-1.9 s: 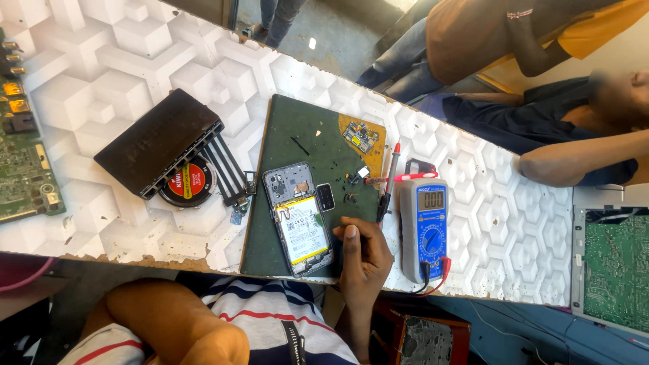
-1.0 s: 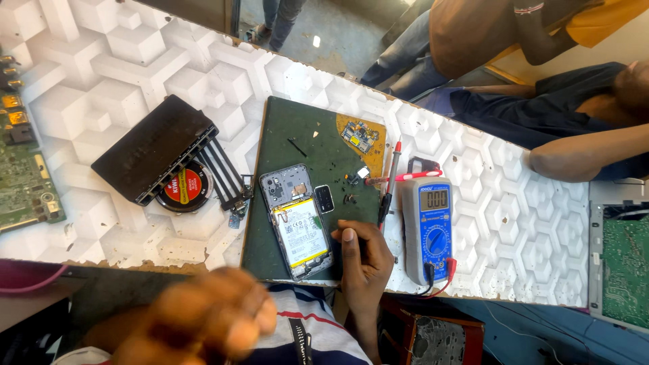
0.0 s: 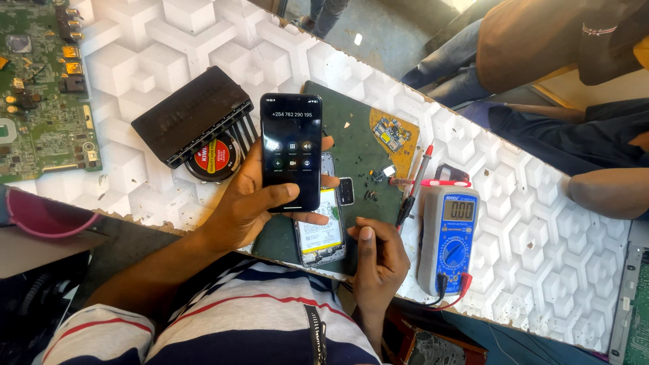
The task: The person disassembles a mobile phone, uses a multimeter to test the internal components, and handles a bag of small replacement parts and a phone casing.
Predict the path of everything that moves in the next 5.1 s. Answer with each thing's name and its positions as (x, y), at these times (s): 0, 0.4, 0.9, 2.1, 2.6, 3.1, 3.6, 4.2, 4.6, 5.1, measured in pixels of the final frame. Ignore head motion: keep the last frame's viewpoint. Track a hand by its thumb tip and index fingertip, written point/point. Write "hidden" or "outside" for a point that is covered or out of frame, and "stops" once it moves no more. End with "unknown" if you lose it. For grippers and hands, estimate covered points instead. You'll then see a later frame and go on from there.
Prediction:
black smartphone: (291, 153) (290, 155) (293, 166) (272, 179) (269, 203) (284, 214) (284, 212) (258, 242) stops
left hand: (295, 190)/(297, 123) (283, 185)/(295, 126) (273, 193)/(286, 144) (263, 194)/(243, 146) (252, 220)/(223, 162) (298, 229)/(258, 163) (291, 233)/(244, 156) (166, 259)/(115, 218) outside outside
right hand: (366, 229)/(361, 222) (366, 231)/(359, 223) (365, 227)/(358, 219) (358, 226)/(353, 219) (360, 228)/(355, 221) (370, 237)/(373, 224) (373, 227)/(370, 217) (212, 315)/(211, 306) (211, 297)/(205, 271) (193, 264)/(186, 241)

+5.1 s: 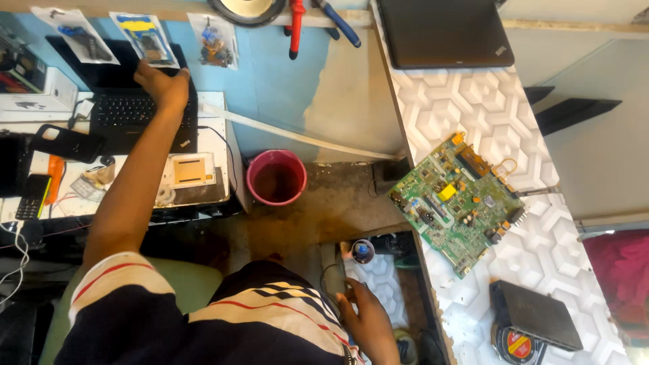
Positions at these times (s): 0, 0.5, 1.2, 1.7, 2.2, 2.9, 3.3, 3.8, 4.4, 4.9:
4G LTE bag of SIM trays: hidden hidden (204, 4) (152, 79) (158, 63) (142, 84) (141, 122) (294, 106) outside outside
blue and yellow parts packets: (145, 39) (181, 3) outside (129, 57) (212, 70) (198, 106) (198, 106) (198, 106) hidden hidden
left hand: (195, 67)/(157, 54) (185, 10)/outside (191, 3)/outside (155, 50)/(122, 49) (209, 48)/(164, 47) (164, 84)/(139, 113) (155, 104)/(138, 121) (299, 134)/(287, 112) outside outside
right hand: (339, 299)/(348, 280) (349, 280)/(359, 266) (340, 267)/(350, 253) (350, 260)/(359, 247) (347, 259)/(354, 244) (342, 258)/(352, 244) (348, 260)/(359, 245) (374, 311)/(385, 289) outside outside

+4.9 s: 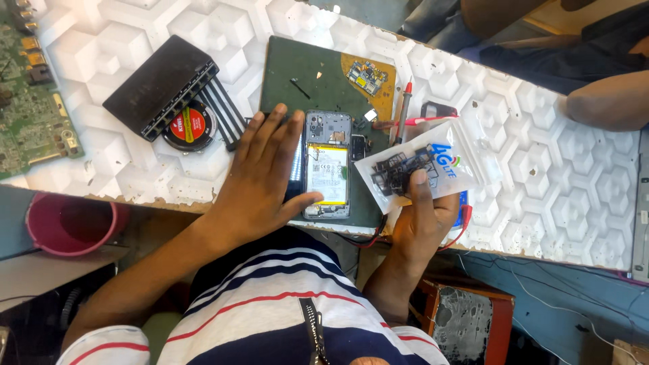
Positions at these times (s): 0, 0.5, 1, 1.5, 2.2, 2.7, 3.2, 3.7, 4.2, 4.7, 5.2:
4G LTE bag of SIM trays: (418, 167) (420, 155) (421, 154) (403, 124) (383, 99) (379, 79) (332, 48) (312, 46) (311, 41) (305, 30) (358, 75)
red Oppo phone: hidden hidden hidden hidden hidden hidden hidden hidden hidden (453, 37) (428, 116)
left hand: (321, 199)/(295, 118) (320, 212)/(300, 131) (388, 198)/(381, 124) (373, 131)/(380, 130) (351, 110)/(361, 115) (359, 117)/(358, 117) (327, 72)/(333, 59) (308, 70)/(311, 55) (309, 68)/(313, 49) (301, 53)/(313, 41) (338, 90)/(365, 78)
right hand: (420, 175)/(432, 151) (422, 162)/(431, 139) (439, 155)/(433, 140) (422, 147)/(411, 139) (410, 148)/(402, 154) (434, 146)/(415, 148) (535, 81)/(477, 49) outside outside (498, 59)/(511, 34) (472, 113)/(470, 93)

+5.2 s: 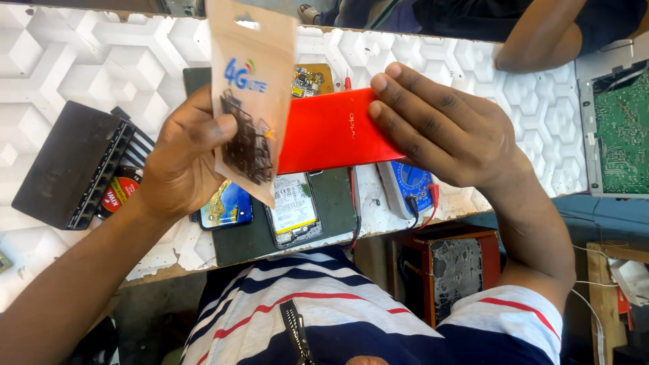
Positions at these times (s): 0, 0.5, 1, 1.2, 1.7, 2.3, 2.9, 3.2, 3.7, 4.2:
4G LTE bag of SIM trays: (250, 99) (276, 103) (255, 92) (241, 87) (244, 92) (247, 99) (241, 100) (243, 101) (248, 99) (287, 110)
red Oppo phone: (340, 130) (358, 107) (367, 122) (374, 177) (357, 222) (341, 189) (321, 195) (311, 195) (307, 201) (315, 213)
left hand: (227, 122)/(263, 98) (255, 129)/(270, 108) (240, 118)/(262, 94) (222, 105)/(244, 75) (219, 109)/(238, 82) (223, 115)/(242, 87) (216, 112)/(233, 83) (219, 110)/(235, 91) (229, 110)/(244, 90) (262, 135)/(266, 117)
right hand: (386, 118)/(375, 101) (408, 125)/(417, 51) (411, 93)/(391, 71) (387, 133)/(366, 122) (355, 184)/(324, 184) (352, 140)/(317, 140) (323, 156)/(313, 145) (314, 162)/(309, 143) (310, 176)/(308, 141) (335, 116)/(324, 92)

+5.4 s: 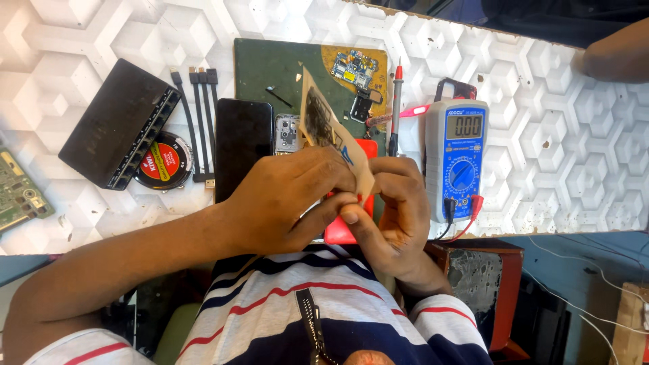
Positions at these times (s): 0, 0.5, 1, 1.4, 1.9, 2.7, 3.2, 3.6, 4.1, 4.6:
4G LTE bag of SIM trays: (333, 137) (330, 133) (333, 144) (332, 137) (349, 126) (331, 117) (328, 139) (350, 159) (356, 123) (299, 112)
left hand: (348, 201)/(347, 186) (349, 201)/(339, 187) (366, 218)/(349, 205) (367, 216)/(350, 195) (359, 182)/(353, 178) (338, 168)/(328, 164) (349, 202)/(347, 191) (338, 145)/(366, 118) (331, 175)/(314, 17) (220, 28)/(307, 42)
right hand: (351, 209)/(369, 183) (347, 222)/(365, 183) (351, 216)/(363, 194) (351, 205)/(353, 192) (368, 190)/(372, 183) (357, 175)/(370, 180) (346, 168)/(342, 133) (359, 169)/(349, 147) (375, 152)/(374, 127) (343, 157)/(325, 123)

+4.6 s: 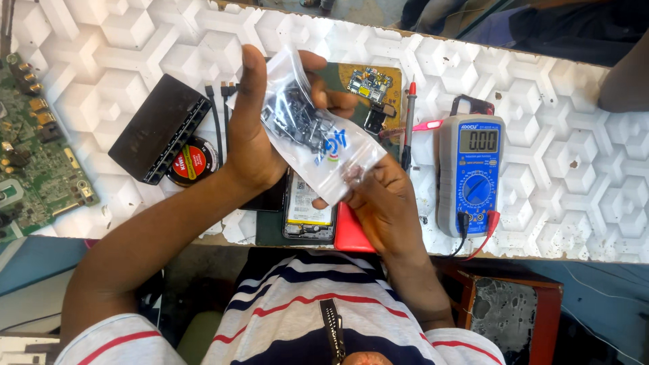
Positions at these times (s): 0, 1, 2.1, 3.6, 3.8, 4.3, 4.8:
4G LTE bag of SIM trays: (312, 127) (315, 115) (298, 110) (255, 131) (261, 134) (261, 141) (258, 145)
black SIM tray: hidden hidden (325, 171) (288, 175) (293, 179) (310, 189) (349, 198)
left hand: (240, 56)/(319, 64) (263, 63)/(327, 64) (278, 62)/(312, 78) (204, 81)/(247, 98) (212, 82)/(255, 105) (212, 94)/(253, 115) (210, 100)/(247, 143)
right hand: (355, 169)/(340, 137) (347, 162)/(328, 138) (341, 164)/(327, 155) (317, 201)/(302, 184) (317, 190)/(309, 180) (327, 199)/(327, 201) (360, 207)/(362, 208)

